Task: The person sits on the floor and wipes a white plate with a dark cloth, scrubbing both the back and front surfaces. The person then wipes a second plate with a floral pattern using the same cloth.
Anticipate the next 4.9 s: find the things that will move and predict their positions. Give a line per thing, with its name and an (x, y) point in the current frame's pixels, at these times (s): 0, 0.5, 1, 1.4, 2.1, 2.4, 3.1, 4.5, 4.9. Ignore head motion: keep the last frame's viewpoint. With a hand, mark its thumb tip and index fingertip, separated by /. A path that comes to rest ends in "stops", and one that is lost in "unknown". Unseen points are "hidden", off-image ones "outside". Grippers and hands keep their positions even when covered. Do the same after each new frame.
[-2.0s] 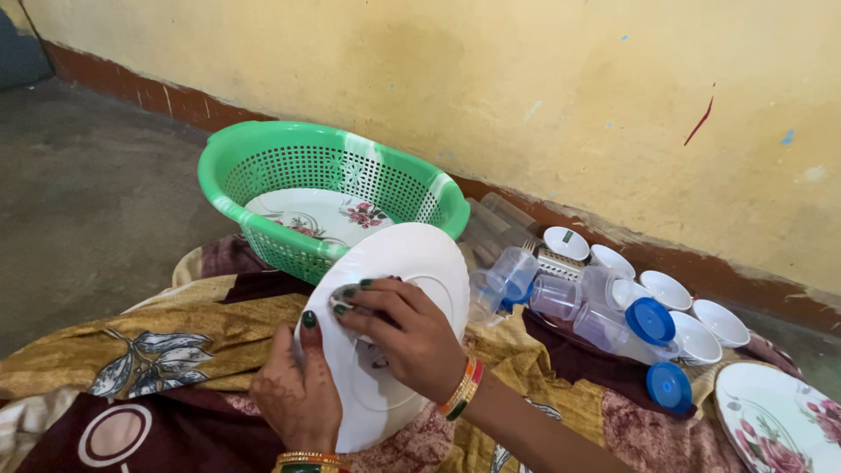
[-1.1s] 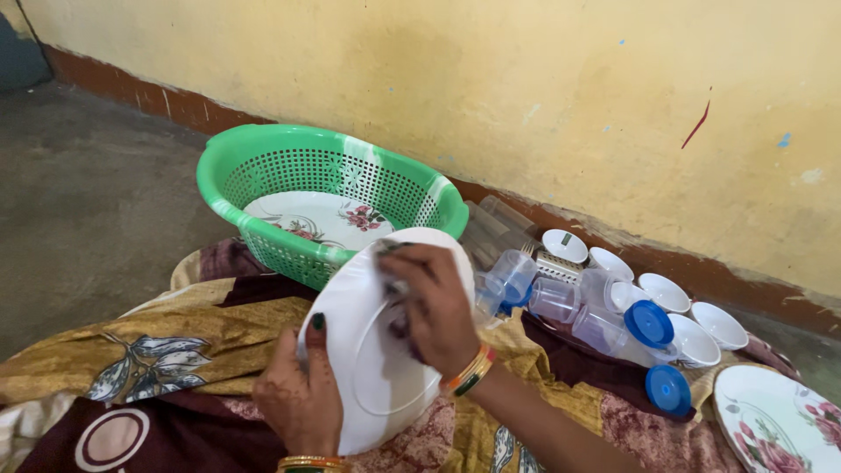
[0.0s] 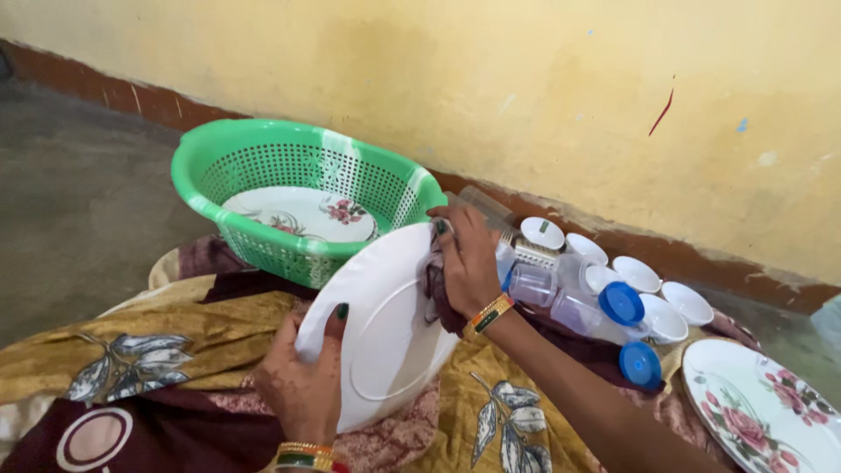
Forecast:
white plate: (386, 328) (382, 332) (376, 333) (382, 331) (375, 335) (378, 330) (375, 335) stops
dark maroon cloth: (439, 282) (361, 268) (356, 296) (368, 277) (415, 282) (389, 280) (374, 302) (380, 296) (408, 295)
left hand: (341, 315)/(323, 325) (317, 298)/(316, 286) (304, 306)/(307, 304) (325, 303)/(321, 301) (318, 302)/(313, 316) (298, 300)/(305, 322) (317, 301)/(309, 315) stops
right hand: (442, 234)/(432, 216) (362, 272)/(357, 225) (355, 349)/(329, 303) (380, 298)/(351, 257) (427, 264)/(399, 222) (396, 287)/(374, 253) (367, 332)/(340, 301) (391, 320)/(360, 296) (420, 295)/(396, 262)

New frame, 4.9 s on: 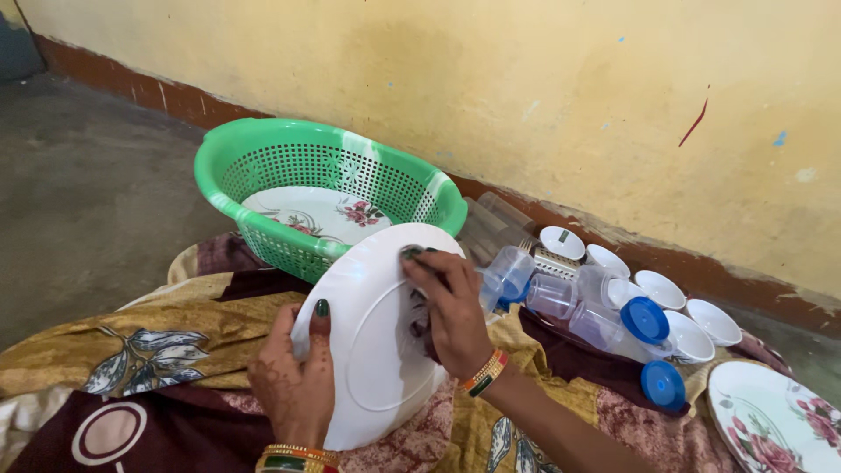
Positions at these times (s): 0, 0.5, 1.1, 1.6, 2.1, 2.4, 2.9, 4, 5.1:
white plate: (381, 338) (382, 338) (385, 340) (393, 336) (395, 343) (393, 343) (418, 361) (414, 369) (406, 373)
dark maroon cloth: (422, 300) (377, 326) (413, 323) (373, 308) (389, 295) (440, 303) (472, 317) (420, 321) (436, 299)
left hand: (324, 303)/(319, 321) (316, 306)/(311, 314) (323, 307)/(317, 323) (308, 310)/(319, 327) (331, 310)/(325, 323) (341, 315)/(323, 324) (372, 339)/(356, 329) (373, 309)/(359, 295) (358, 305)/(343, 308)
right hand: (434, 299)/(411, 265) (372, 373)/(345, 354) (419, 331)/(392, 302) (375, 308)/(356, 279) (387, 279)/(374, 241) (453, 246)/(445, 228) (478, 277)/(463, 245) (415, 330)/(418, 291) (450, 309)/(418, 260)

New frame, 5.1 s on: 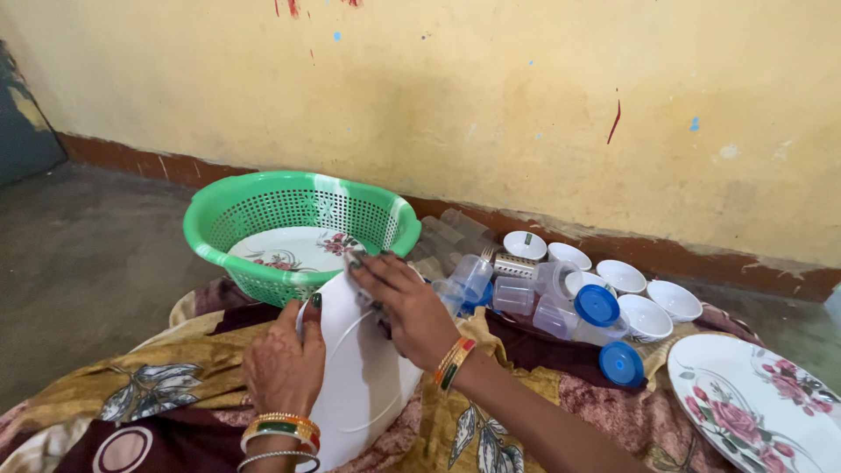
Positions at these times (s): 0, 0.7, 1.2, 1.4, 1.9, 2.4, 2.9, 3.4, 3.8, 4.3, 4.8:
dark maroon cloth: (374, 296) (381, 320) (346, 313) (356, 316) (387, 314) (353, 327) (363, 317) (400, 325) (348, 313) (421, 322) (414, 312)
left hand: (315, 308)/(308, 315) (311, 303)/(298, 308) (312, 304)/(296, 301) (313, 307)/(302, 310) (314, 307)/(301, 314) (310, 299)/(306, 310) (311, 304)/(305, 309) (309, 305)/(301, 316) (310, 305)/(305, 300) (341, 311)/(313, 318) (341, 309)/(313, 304)
right hand: (391, 303)/(353, 265) (385, 326)/(364, 283) (361, 352)/(326, 313) (388, 350)/(337, 315) (404, 314)/(368, 281) (377, 368)/(333, 347) (392, 346)/(343, 323) (413, 318)/(388, 278) (354, 350)/(320, 302) (421, 290)/(409, 254) (415, 287)/(391, 253)

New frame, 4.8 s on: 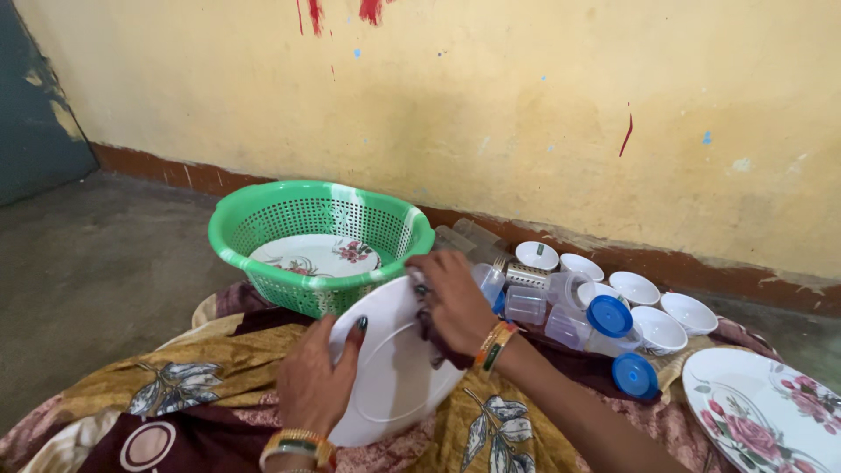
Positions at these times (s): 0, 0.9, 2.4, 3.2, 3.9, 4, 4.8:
white plate: (394, 361) (381, 367) (379, 365) (376, 370) stops
dark maroon cloth: (432, 322) (394, 308) (403, 310) (392, 335) (405, 314) (408, 316) (384, 322)
left hand: (362, 318)/(334, 313) (353, 303)/(351, 297) (357, 306)/(346, 302) (349, 308)/(341, 307) stops
right hand: (434, 297)/(410, 264) (404, 322)/(380, 286) (410, 339)/(387, 293) (399, 364)/(375, 329) (419, 331)/(390, 294) (421, 340)/(394, 299) (396, 356)/(367, 322)

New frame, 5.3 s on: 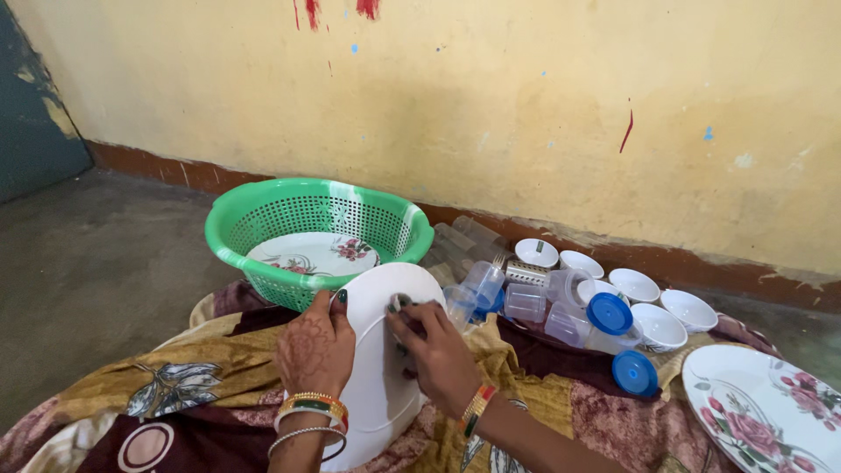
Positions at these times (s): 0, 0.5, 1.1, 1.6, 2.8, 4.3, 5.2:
white plate: (371, 368) (375, 366) (385, 366) (393, 355) (382, 363) (369, 366) (372, 370)
dark maroon cloth: (406, 328) (397, 317) (428, 331) (443, 318) (414, 316) (409, 319) (380, 329)
left hand: (339, 301)/(333, 301) (350, 308)/(345, 314) (372, 310)/(338, 308) (363, 316)/(341, 310) (350, 299)/(348, 287) (336, 297)/(335, 287) (342, 295)/(339, 288)
right hand: (414, 356)/(390, 311) (403, 326)/(385, 289) (432, 308)/(424, 260) (442, 293)/(422, 251) (420, 303)/(404, 273) (420, 330)/(391, 302) (390, 362)/(358, 332)

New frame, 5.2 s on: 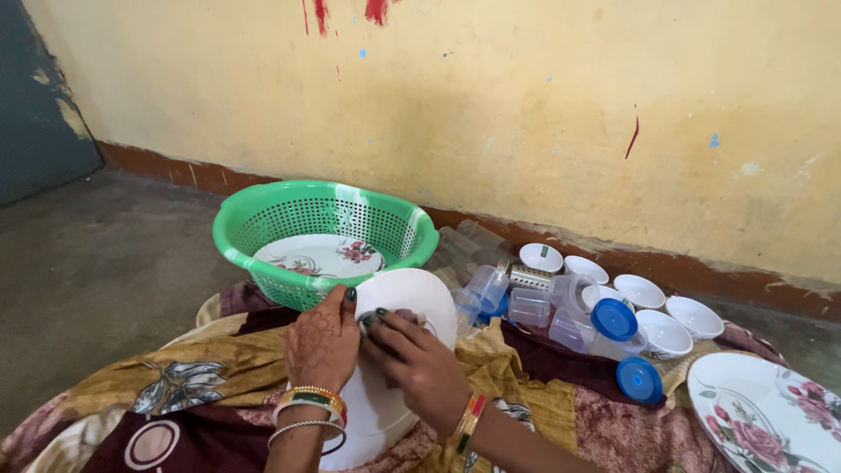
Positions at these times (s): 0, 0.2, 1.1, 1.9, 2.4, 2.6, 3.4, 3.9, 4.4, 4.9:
white plate: (378, 372) (378, 372) (380, 371) (373, 374) (384, 372) (383, 372) (399, 362) (382, 369) stops
dark maroon cloth: (388, 331) (400, 321) (383, 346) (421, 339) (378, 323) (390, 330) (422, 334) (387, 317) (395, 319) (426, 325)
left hand: (351, 297)/(348, 290) (350, 298)/(347, 291) (346, 302)/(345, 288) (338, 304)/(337, 291) (354, 306)/(352, 298) (355, 310)/(355, 302) (335, 327)/(331, 322) (349, 307)/(349, 297) (347, 305)/(347, 309) (340, 309)/(340, 304)
right hand: (397, 364)/(366, 334) (408, 351)/(380, 318) (389, 387)/(361, 351) (428, 349)/(406, 319) (393, 331)/(359, 290) (403, 317)/(372, 276) (425, 300)/(402, 254) (393, 340)/(371, 311) (404, 322)/(378, 307) (432, 309)/(416, 278)

